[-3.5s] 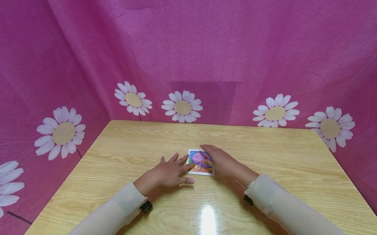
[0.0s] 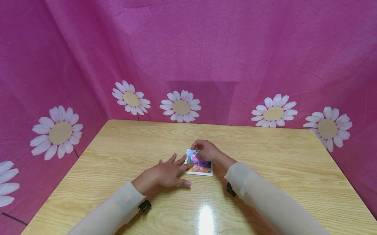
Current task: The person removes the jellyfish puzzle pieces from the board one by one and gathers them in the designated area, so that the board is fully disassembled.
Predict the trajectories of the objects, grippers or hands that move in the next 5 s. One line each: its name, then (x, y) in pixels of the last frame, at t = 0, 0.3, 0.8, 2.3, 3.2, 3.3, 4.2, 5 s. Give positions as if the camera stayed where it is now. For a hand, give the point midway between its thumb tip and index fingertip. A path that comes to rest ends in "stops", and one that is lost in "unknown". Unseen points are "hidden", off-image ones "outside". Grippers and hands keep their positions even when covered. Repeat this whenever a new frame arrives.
blue and pink corner puzzle piece: (193, 154) (192, 153) (192, 153) (201, 152) (214, 153) (216, 153) stops
right hand: (197, 151) (197, 152) (195, 150) (204, 148) (217, 149) (218, 149) (221, 150) (221, 151)

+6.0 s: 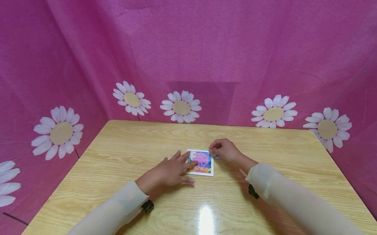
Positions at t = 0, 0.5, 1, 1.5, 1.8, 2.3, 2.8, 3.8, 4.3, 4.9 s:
pink puzzle piece with jellyfish eyes: (200, 155) (200, 155) (200, 155) (200, 155) (199, 155) (199, 154) (199, 153) (199, 153) (202, 153) (212, 153)
right hand: (211, 149) (203, 151) (199, 154) (198, 155) (198, 155) (198, 153) (201, 151) (203, 150) (205, 149) (214, 149)

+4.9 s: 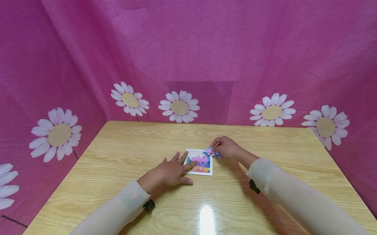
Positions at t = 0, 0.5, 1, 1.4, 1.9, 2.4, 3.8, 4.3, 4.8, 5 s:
pink puzzle piece with jellyfish eyes: (210, 152) (219, 152) (227, 153) (229, 154) (230, 155) stops
right hand: (213, 148) (222, 148) (228, 149) (230, 151) (231, 151) (231, 151) (226, 147) (214, 149) (208, 154) (207, 155)

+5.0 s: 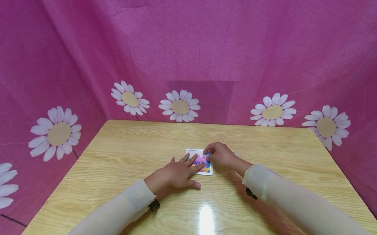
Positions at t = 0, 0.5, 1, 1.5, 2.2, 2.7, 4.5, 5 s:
blue and pink corner puzzle piece: (207, 155) (207, 155) (206, 154) (206, 153) (208, 152) (218, 151) (242, 155) (242, 155)
right hand: (207, 155) (207, 156) (207, 153) (206, 152) (209, 149) (217, 148) (241, 152) (241, 152)

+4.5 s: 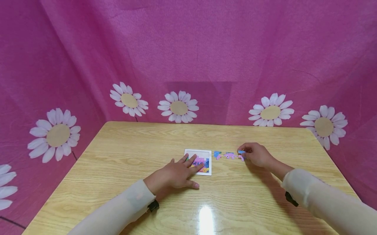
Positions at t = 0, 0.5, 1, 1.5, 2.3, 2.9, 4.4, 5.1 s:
right hand: (240, 152) (240, 152) (240, 152) (240, 152) (239, 149) (227, 148) (195, 158) (194, 159)

